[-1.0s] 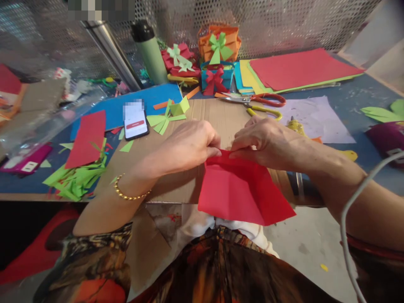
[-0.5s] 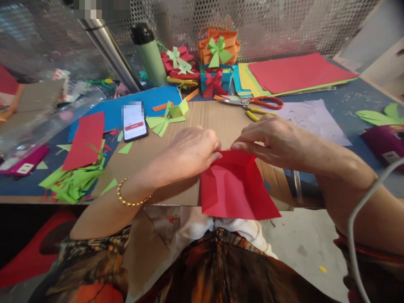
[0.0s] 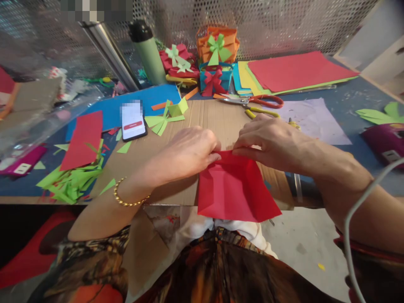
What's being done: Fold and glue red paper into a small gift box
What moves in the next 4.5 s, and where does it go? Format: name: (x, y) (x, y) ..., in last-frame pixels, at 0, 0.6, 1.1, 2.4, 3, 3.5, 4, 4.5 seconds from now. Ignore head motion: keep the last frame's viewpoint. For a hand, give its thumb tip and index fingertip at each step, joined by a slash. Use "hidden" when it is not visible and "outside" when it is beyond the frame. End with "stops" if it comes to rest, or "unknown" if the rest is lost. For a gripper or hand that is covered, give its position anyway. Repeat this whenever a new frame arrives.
folded red paper box: (235, 187) (235, 188) (240, 192) (233, 192) (238, 193) (241, 190) (240, 191) (248, 202)
left hand: (217, 156)/(209, 165) (214, 152)/(204, 167) (217, 157)/(209, 168) (203, 160)/(197, 168) (217, 156)/(207, 170) (215, 158)/(206, 169) (219, 157)/(208, 169) (216, 165)/(206, 179)

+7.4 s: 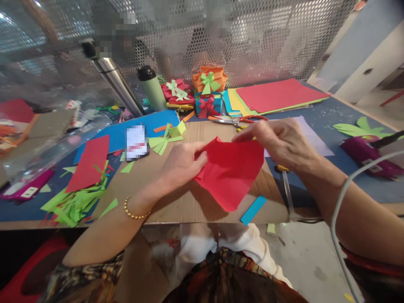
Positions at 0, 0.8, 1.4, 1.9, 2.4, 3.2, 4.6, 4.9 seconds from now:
folded red paper box: (230, 171) (229, 164) (229, 180) (233, 182) (234, 184) (219, 170) (219, 140) (221, 146)
left hand: (201, 154)/(208, 158) (213, 152)/(224, 137) (213, 160)/(215, 156) (209, 158)/(217, 160) (209, 158)/(216, 160) (203, 141)/(198, 154) (218, 137)/(209, 127) (198, 147)/(212, 145)

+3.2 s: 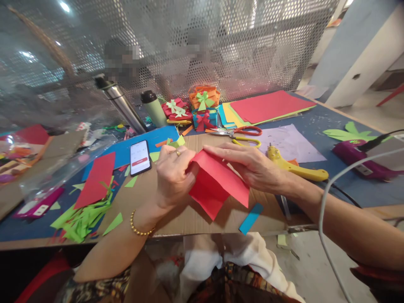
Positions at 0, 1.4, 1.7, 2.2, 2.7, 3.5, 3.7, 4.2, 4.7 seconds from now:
folded red paper box: (216, 180) (217, 151) (218, 157) (218, 149) (212, 150) (214, 152) (217, 151) (224, 139) (213, 149)
left hand: (200, 154)/(196, 166) (216, 148)/(208, 139) (197, 159)/(211, 157) (209, 167)/(215, 171) (210, 168)/(216, 167) (208, 168)/(213, 173) (203, 169)/(210, 175) (206, 163)/(215, 169) (206, 162)/(214, 164)
right hand: (222, 160)/(199, 150) (225, 162)/(217, 158) (225, 163)/(227, 161) (231, 159)/(221, 154) (218, 169)/(217, 169) (215, 171)/(219, 176) (222, 160)/(222, 166) (224, 156)/(233, 163) (220, 158)/(219, 160)

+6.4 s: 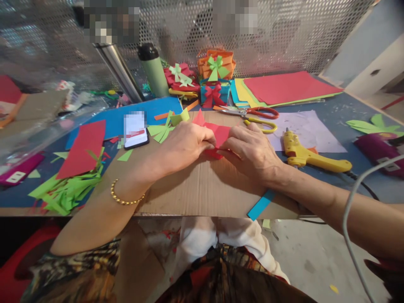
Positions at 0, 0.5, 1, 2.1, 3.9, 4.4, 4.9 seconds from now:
folded red paper box: (213, 135) (213, 134) (217, 132) (224, 134) (234, 119) (225, 108) (226, 101)
yellow hot glue gun: (307, 157) (307, 157) (307, 157) (307, 157) (304, 153) (299, 142) (296, 145)
left hand: (214, 144)/(214, 151) (205, 143)/(208, 149) (208, 146)/(210, 152) (212, 146)/(211, 150) (215, 137)/(215, 132) (214, 126)/(211, 123) (210, 123)/(209, 121)
right hand: (219, 149)/(223, 153) (224, 146)/(220, 146) (224, 150)/(218, 148) (220, 148)/(217, 130) (314, 162)/(305, 164) (311, 153)/(300, 145) (276, 156)/(271, 162)

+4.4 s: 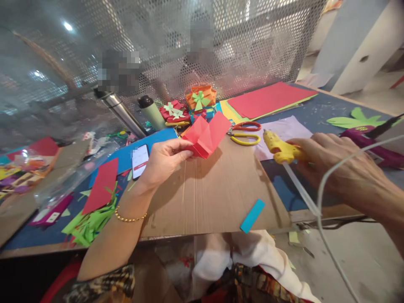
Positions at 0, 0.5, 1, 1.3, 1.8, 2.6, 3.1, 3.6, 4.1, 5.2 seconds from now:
folded red paper box: (206, 136) (206, 130) (213, 133) (214, 135) (215, 135) (217, 133) (216, 133) (211, 139) (201, 147) (211, 155)
yellow hot glue gun: (282, 150) (262, 160) (253, 163) (250, 164) (249, 164) (254, 168) (257, 170) (276, 163) (290, 158) (301, 160)
left hand: (199, 152)/(198, 148) (196, 150)/(195, 147) (201, 155)/(201, 153) (204, 156)/(205, 155) (203, 157)/(205, 154) (203, 158)/(204, 155) (202, 155)/(200, 153) (202, 157)/(202, 156) (197, 164)/(199, 163) (195, 172)/(206, 170)
right hand: (297, 158)/(287, 151) (251, 170)/(252, 174) (247, 174)/(255, 183) (246, 173)/(249, 187) (247, 176)/(251, 183) (248, 178)/(259, 186) (250, 183)/(251, 181) unknown

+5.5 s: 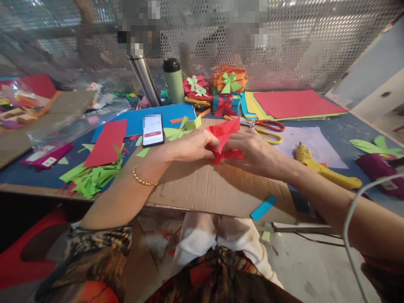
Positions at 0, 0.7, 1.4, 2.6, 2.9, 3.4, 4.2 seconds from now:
folded red paper box: (224, 138) (226, 140) (225, 140) (223, 139) (226, 135) (242, 147) (244, 174)
left hand: (215, 158)/(216, 162) (213, 157)/(218, 158) (212, 156)/(217, 161) (207, 148)/(215, 153) (204, 147)/(212, 155) (207, 154)/(212, 164) (205, 160)/(218, 172)
right hand: (220, 157)/(222, 157) (222, 156)/(221, 159) (221, 157)/(220, 161) (226, 160)/(227, 169) (227, 149)/(230, 153) (276, 115)/(261, 127) (262, 141)/(257, 144)

